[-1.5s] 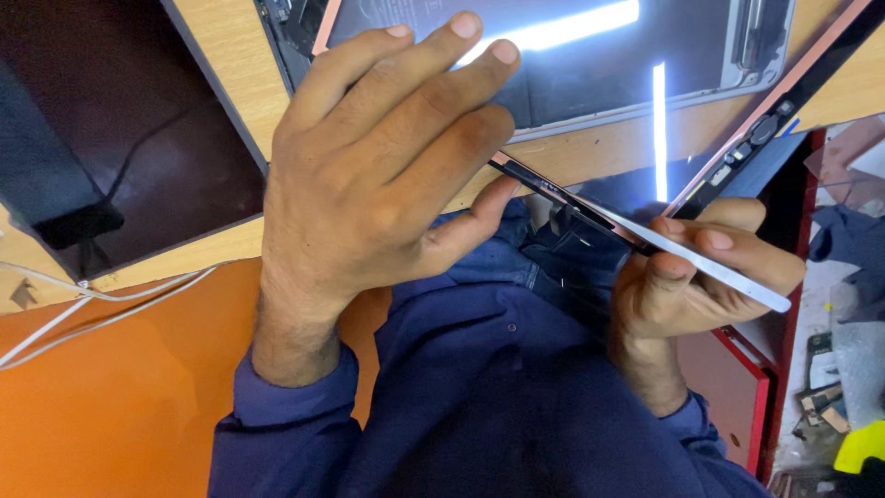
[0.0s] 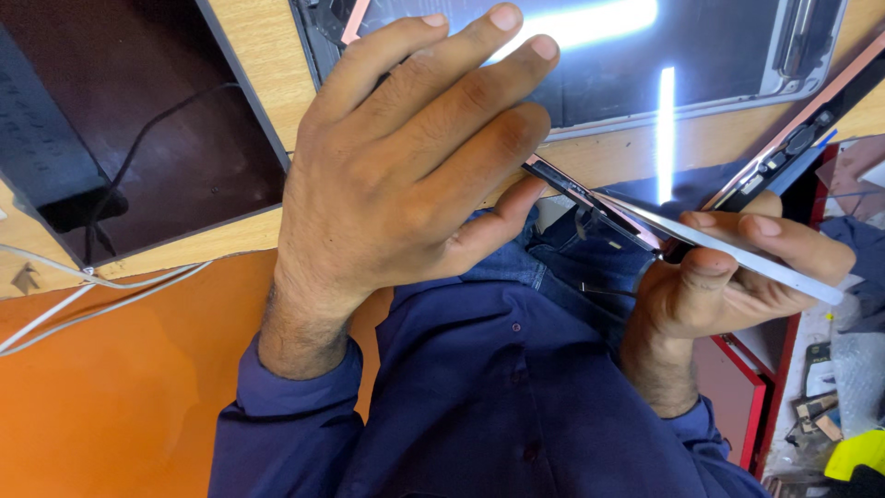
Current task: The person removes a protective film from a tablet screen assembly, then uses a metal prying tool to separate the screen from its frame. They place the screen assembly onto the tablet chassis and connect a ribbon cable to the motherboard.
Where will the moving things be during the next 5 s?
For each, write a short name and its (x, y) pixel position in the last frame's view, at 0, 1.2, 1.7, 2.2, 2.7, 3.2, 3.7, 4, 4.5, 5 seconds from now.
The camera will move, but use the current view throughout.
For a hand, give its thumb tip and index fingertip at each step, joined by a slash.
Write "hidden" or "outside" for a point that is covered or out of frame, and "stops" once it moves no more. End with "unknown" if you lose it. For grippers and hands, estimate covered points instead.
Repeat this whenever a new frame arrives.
flat silver metal tweezers: (719, 248) (704, 243) (737, 251) (714, 248) (718, 251) (718, 250) (713, 244) (705, 242) (724, 246) hidden
left hand: (499, 185)/(511, 139) (497, 189)/(513, 137) (493, 186)/(515, 140) (492, 191)/(512, 142) (496, 185)/(512, 142) (497, 186)/(515, 140) (500, 194)/(517, 141) (502, 196)/(520, 138) (503, 187)/(526, 150) (496, 193)/(519, 168)
right hand: (709, 257)/(763, 229) (696, 247)/(733, 218) (730, 232)/(765, 220) (693, 268)/(726, 231) (703, 257)/(739, 231) (701, 252)/(738, 226) (690, 248)/(726, 220) (681, 255)/(719, 216) (733, 253)/(733, 227) outside

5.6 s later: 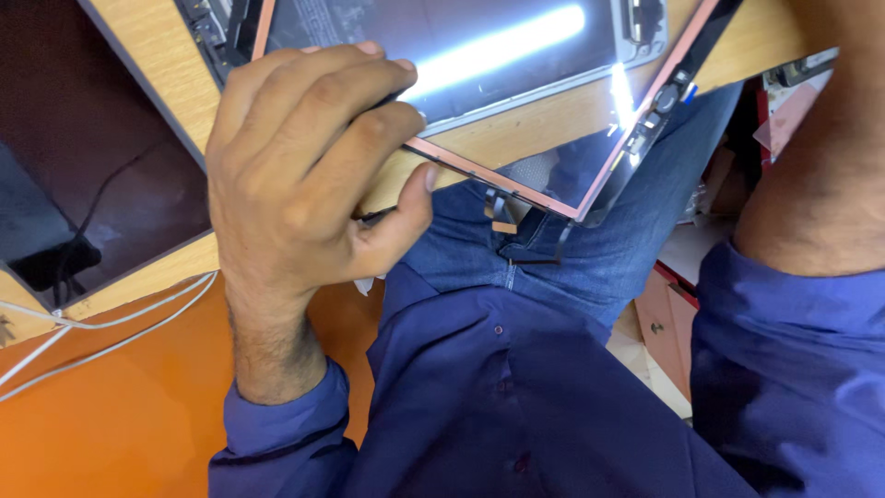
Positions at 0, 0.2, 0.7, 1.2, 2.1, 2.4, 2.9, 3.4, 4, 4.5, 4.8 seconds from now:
tablet touchscreen glass with black and copper border: (477, 55) (480, 52) outside (501, 16) (501, 24) (495, 25) (491, 37) (493, 43) (491, 44) (488, 49) (493, 53)
flat silver metal tweezers: hidden hidden hidden hidden (791, 169) (785, 165) (779, 159) (779, 160) (776, 156) (768, 159) (765, 150)
left hand: (410, 168)/(399, 131) (411, 163)/(397, 127) (421, 132)/(395, 106) (423, 143)/(402, 105) (443, 150)/(406, 108) (449, 144)/(404, 102) (439, 144)/(397, 97) (430, 150)/(400, 101) (425, 157)/(398, 102) (422, 151)/(397, 104) (430, 151)/(408, 103)
right hand: (746, 24)/(743, 28) (756, 28)/(758, 24) (797, 134)/(812, 134) outside (735, 151)/(822, 145) (732, 157)/(828, 142) (743, 154)/(843, 131) (742, 160)/(843, 135) (735, 157)/(835, 130) (740, 163)/(802, 151) (739, 149)/(782, 146)

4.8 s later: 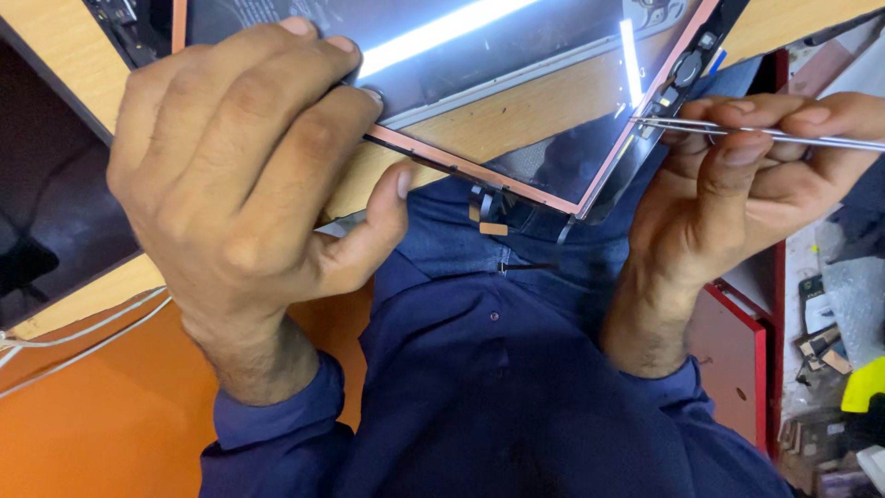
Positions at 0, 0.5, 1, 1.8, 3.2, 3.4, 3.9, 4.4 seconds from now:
tablet touchscreen glass with black and copper border: (449, 39) (468, 32) (473, 29) (467, 21) (473, 38) (465, 36) stops
flat silver metal tweezers: (772, 134) (762, 117) (763, 107) (764, 106) (802, 41) (804, 49) hidden hidden
clear protective film: hidden hidden hidden hidden (600, 93) (608, 74) (615, 62) (612, 59)
left hand: (386, 153)/(355, 100) (592, 182)/(581, 165) (604, 200)/(587, 148) (573, 132)/(574, 116) (459, 188)/(502, 134) (459, 186)/(502, 132) (469, 193)/(484, 98) (450, 181)/(510, 95)
right hand: (742, 133)/(792, 129) (739, 119)/(775, 113) (740, 110)/(770, 103) (727, 107)/(765, 100) (699, 77)/(707, 66) (703, 74)/(711, 63) (716, 65)/(711, 57) (728, 65)/(710, 68)

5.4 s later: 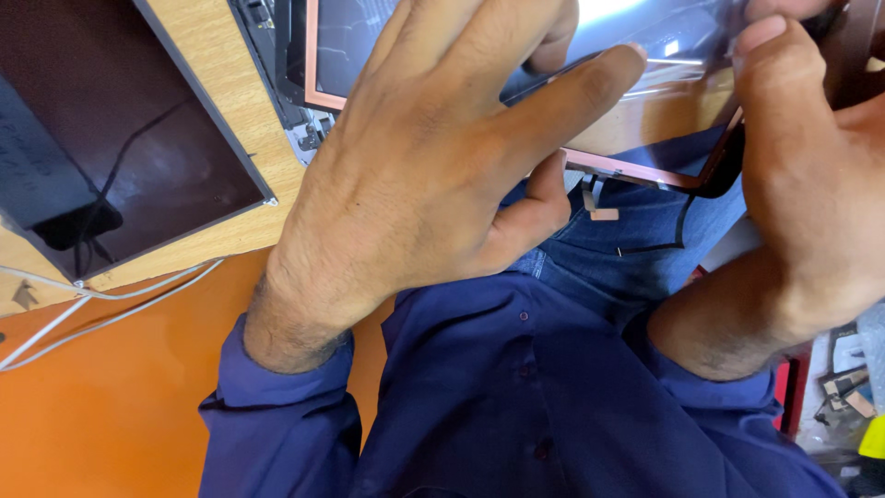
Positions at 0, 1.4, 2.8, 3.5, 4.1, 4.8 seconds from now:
flat silver metal tweezers: (857, 48) (708, 228) (685, 233) (717, 250) (694, 235) (687, 238)
clear protective film: (671, 62) (656, 75) (648, 85) stops
left hand: (517, 178)/(599, 80) (516, 154)/(574, 61) (486, 179)/(560, 96) (525, 175)/(537, 159) (528, 185)/(540, 165) (512, 177)/(493, 180)
right hand: (775, 70)/(755, 60) (617, 245)/(655, 163) (650, 189)/(652, 179) (649, 182)/(685, 184) (655, 169)/(654, 181) (652, 186)/(652, 190)

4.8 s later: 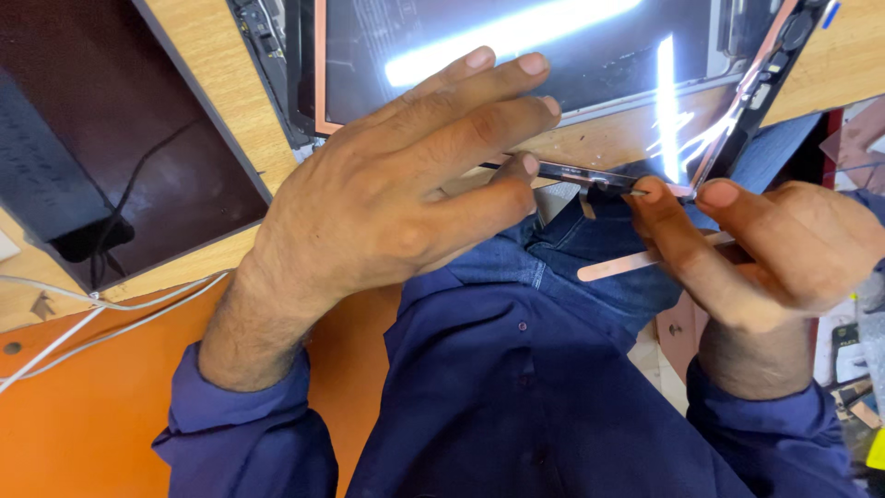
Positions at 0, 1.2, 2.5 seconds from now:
tablet touchscreen glass with black and copper border: (553, 41) outside outside
clear protective film: (643, 97) (579, 50) hidden
left hand: (513, 188)/(494, 190) (533, 314)/(489, 318) unknown
right hand: (651, 198)/(650, 201) outside unknown

